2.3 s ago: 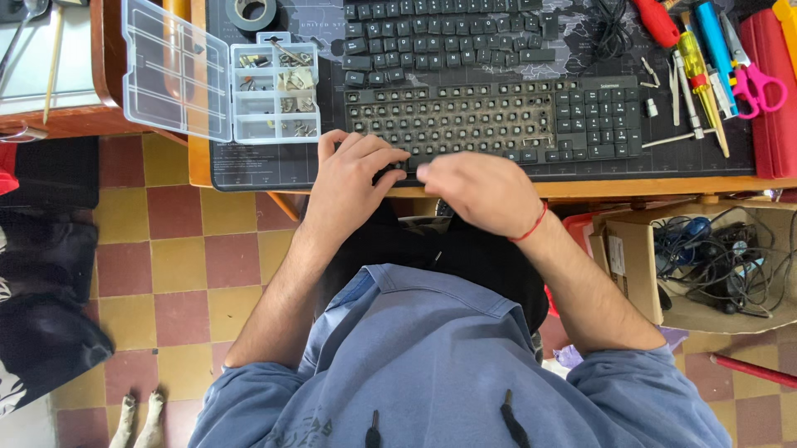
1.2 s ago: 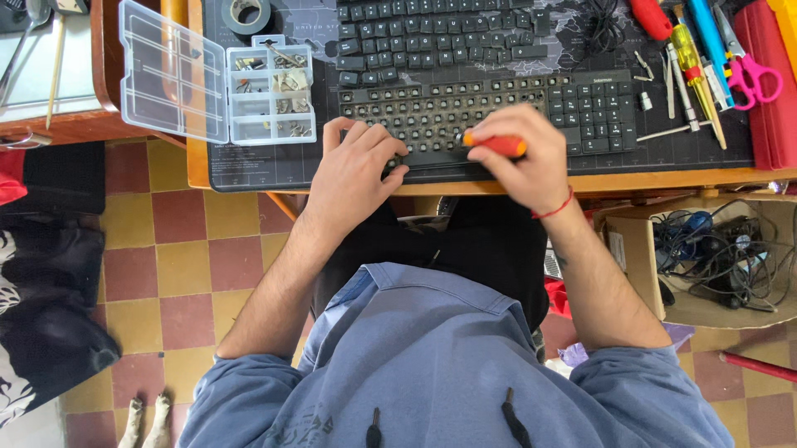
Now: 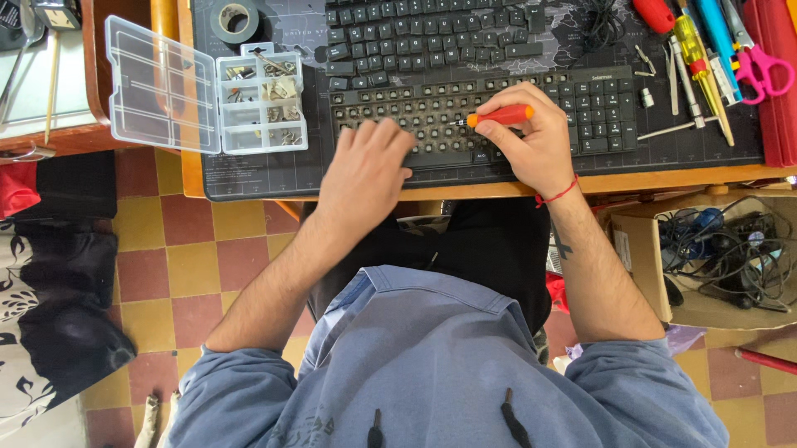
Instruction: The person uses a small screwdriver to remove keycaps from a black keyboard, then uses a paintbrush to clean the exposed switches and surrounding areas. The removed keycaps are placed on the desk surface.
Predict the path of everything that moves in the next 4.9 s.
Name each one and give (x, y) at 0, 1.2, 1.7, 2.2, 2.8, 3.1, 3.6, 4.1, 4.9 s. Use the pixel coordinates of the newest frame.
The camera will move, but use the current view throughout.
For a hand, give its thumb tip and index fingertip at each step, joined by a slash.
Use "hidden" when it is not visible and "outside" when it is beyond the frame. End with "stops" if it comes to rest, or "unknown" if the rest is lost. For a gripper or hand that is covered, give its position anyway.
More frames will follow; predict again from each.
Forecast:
small red-orange screwdriver: (496, 117) (496, 117) (494, 110) (494, 108) (478, 74) (475, 72) (472, 70) (480, 72) (489, 74)
long black spacebar keycap: (436, 159) (439, 163) (418, 116) (413, 105) (402, 46) (399, 51) (406, 54) (412, 77) (427, 74)
left hand: (408, 169)/(409, 145) (424, 168)/(425, 157) (403, 125)/(408, 123) (400, 111)/(405, 108) (384, 64)/(390, 62) (373, 73)/(383, 62) (391, 70)/(395, 53) (407, 90)/(407, 70) (422, 82)/(421, 68)
right hand: (475, 121)/(481, 115) (477, 120)/(482, 114) (480, 115)/(481, 107) (481, 111)/(482, 104) (466, 81)/(465, 73) (463, 79)/(463, 72) (461, 75)/(461, 72) (468, 77)/(466, 75) (481, 75)/(476, 72)

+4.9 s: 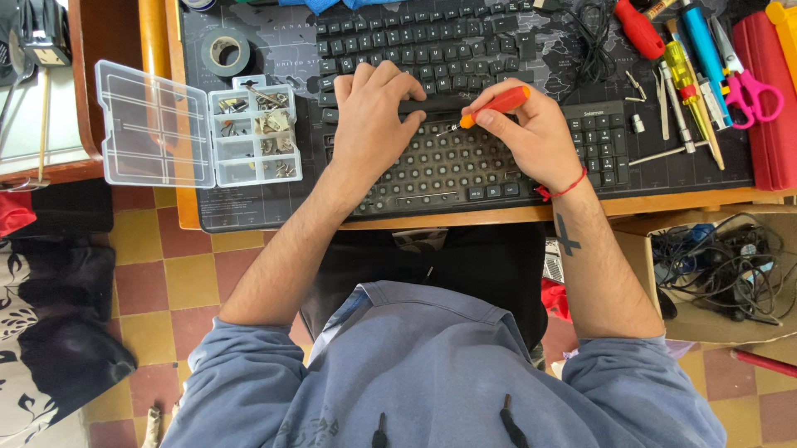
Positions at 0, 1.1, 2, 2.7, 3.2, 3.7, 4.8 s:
small red-orange screwdriver: (486, 111) (503, 101) (533, 161) (531, 165) (529, 176) (499, 183) (531, 163)
left hand: (419, 112)/(418, 100) (401, 118)/(399, 106) (452, 167)/(448, 166) (445, 200)/(443, 182) (472, 205)/(475, 180) (477, 202)/(472, 188) (466, 201)/(476, 170)
right hand: (477, 112)/(473, 109) (495, 101)/(495, 98) (511, 162)/(517, 160) (511, 162)/(516, 160) (504, 181)/(514, 175) (484, 189)/(500, 187) (512, 175)/(528, 131)

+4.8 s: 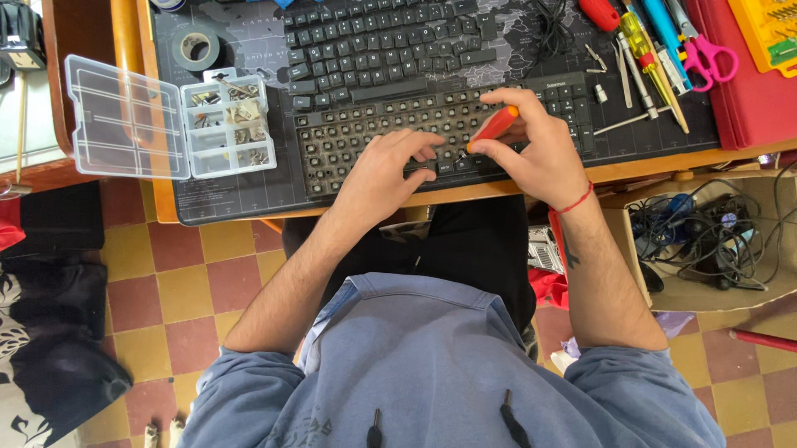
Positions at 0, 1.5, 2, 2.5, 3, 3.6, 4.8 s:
small red-orange screwdriver: (491, 131) (497, 134) (459, 162) (500, 152) (502, 147) (504, 123) (526, 117)
small black keycap: (446, 168) (446, 168) (446, 168) (446, 168) (443, 168) (443, 75) hidden
left hand: (435, 176)/(441, 144) (443, 177)/(447, 159) (445, 178)/(440, 166) (448, 177)/(447, 162) (450, 179)/(448, 163) (442, 83)/(443, 68) (421, 78)/(443, 79)
right hand: (475, 144)/(484, 99) (491, 142)/(496, 85) (459, 165)/(439, 151) (497, 161)/(504, 146) (497, 152)/(490, 145) (505, 122)/(488, 118) (518, 122)/(529, 104)

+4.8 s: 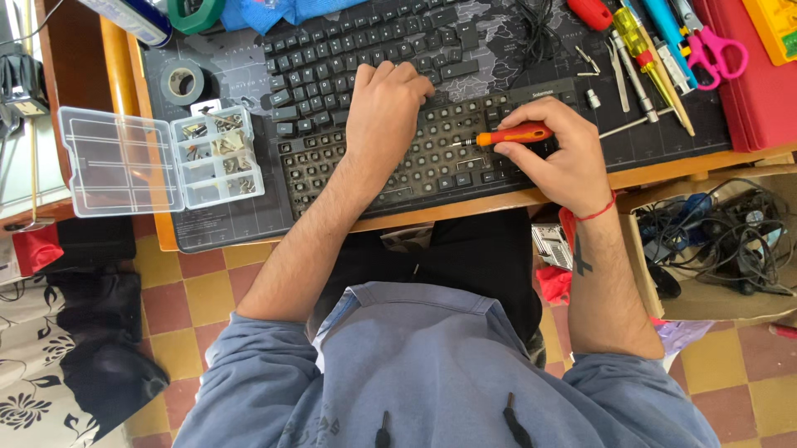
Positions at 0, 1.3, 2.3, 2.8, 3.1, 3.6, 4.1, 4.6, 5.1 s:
small red-orange screwdriver: (503, 137) (482, 151) (497, 168) (493, 172) (497, 159) (510, 128) (518, 122) stops
small black keycap: (446, 183) (446, 183) (443, 186) (444, 186) (439, 177) (419, 78) (439, 94) (441, 93) hidden
left hand: (402, 96)/(425, 94) (438, 179)/(439, 173) (447, 196)/(445, 180) (450, 198)/(445, 181) (446, 189)/(447, 173) (428, 89)/(419, 74) (437, 93)/(438, 93) (439, 83)/(443, 83) (441, 88)/(442, 88)
right hand: (496, 142)/(505, 125) (475, 158)/(475, 114) (497, 178)/(501, 162) (492, 177)/(479, 173) (498, 167)/(482, 159) (515, 129)/(494, 122) (522, 123)/(503, 116) stops

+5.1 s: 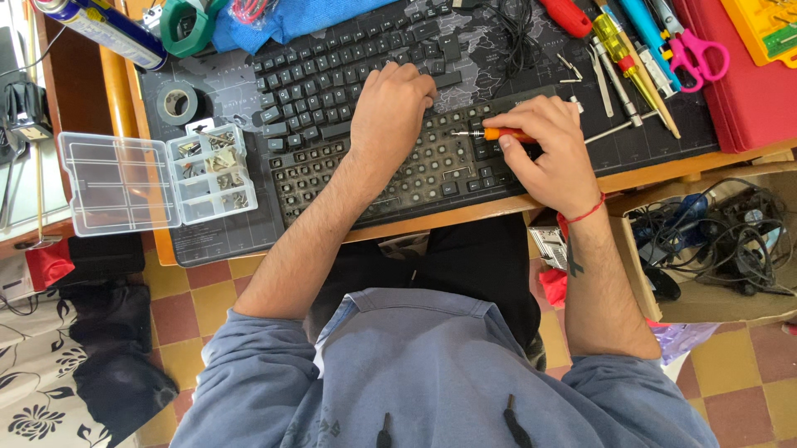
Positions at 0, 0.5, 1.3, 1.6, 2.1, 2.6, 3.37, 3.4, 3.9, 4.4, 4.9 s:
small red-orange screwdriver: (501, 133) (505, 143) (494, 166) (475, 162) (495, 173) (495, 171) (500, 132) (501, 131) (518, 120) (530, 107) (521, 95)
small black keycap: (450, 188) (450, 188) (450, 188) (450, 188) (452, 187) (454, 187) (443, 91) (444, 90) (447, 94) stops
left hand: (426, 99)/(428, 99) (426, 103)/(428, 103) (446, 195)/(446, 178) (450, 194)/(451, 177) (454, 199)/(453, 185) (457, 197)/(452, 186) (436, 89)/(444, 93) (439, 90)/(447, 93) (444, 84)/(452, 88) (415, 130)/(418, 124) (390, 150)/(406, 144)
right hand: (504, 136)/(487, 128) (500, 151)/(500, 141) (484, 179)/(484, 168) (457, 181)/(453, 155) (497, 178)/(491, 172) (496, 176)/(498, 172) (503, 132)/(497, 128) (505, 130)/(498, 126) (531, 113)/(517, 100) (532, 105)/(533, 98) (526, 89)/(524, 84)

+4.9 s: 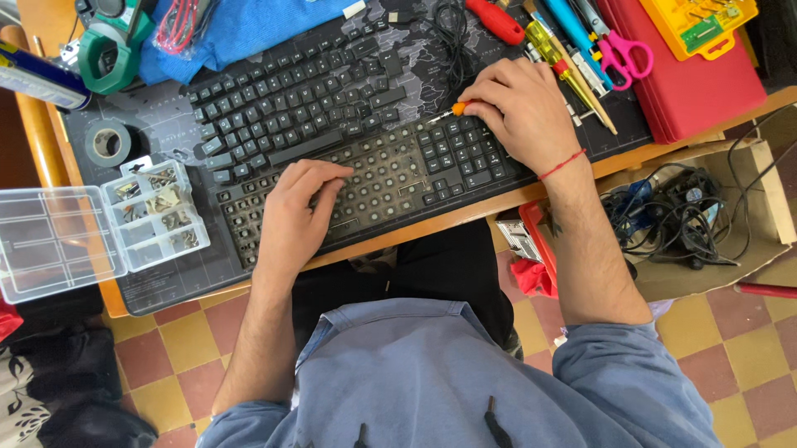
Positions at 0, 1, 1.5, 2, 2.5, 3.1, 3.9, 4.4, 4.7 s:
wooden-handled paintbrush: (574, 82) (574, 82) (574, 82) (581, 77) (510, 120) (331, 182) (320, 154) (256, 171) (257, 173)
left hand: (335, 180)/(350, 173) (343, 189)/(354, 185) (456, 192)/(471, 175) (474, 180)/(487, 168) (409, 176)/(388, 124) (237, 228)/(249, 216) (172, 250)/(175, 232) (182, 257)/(202, 245) (183, 254)/(205, 241)
right hand: (464, 106)/(462, 101) (470, 126)/(469, 114) (623, 117)/(626, 114) (623, 123)/(628, 122) (595, 129)/(594, 127) (387, 152)/(387, 141) (280, 170)/(275, 173) (207, 190)/(215, 192) (210, 192)/(215, 193)

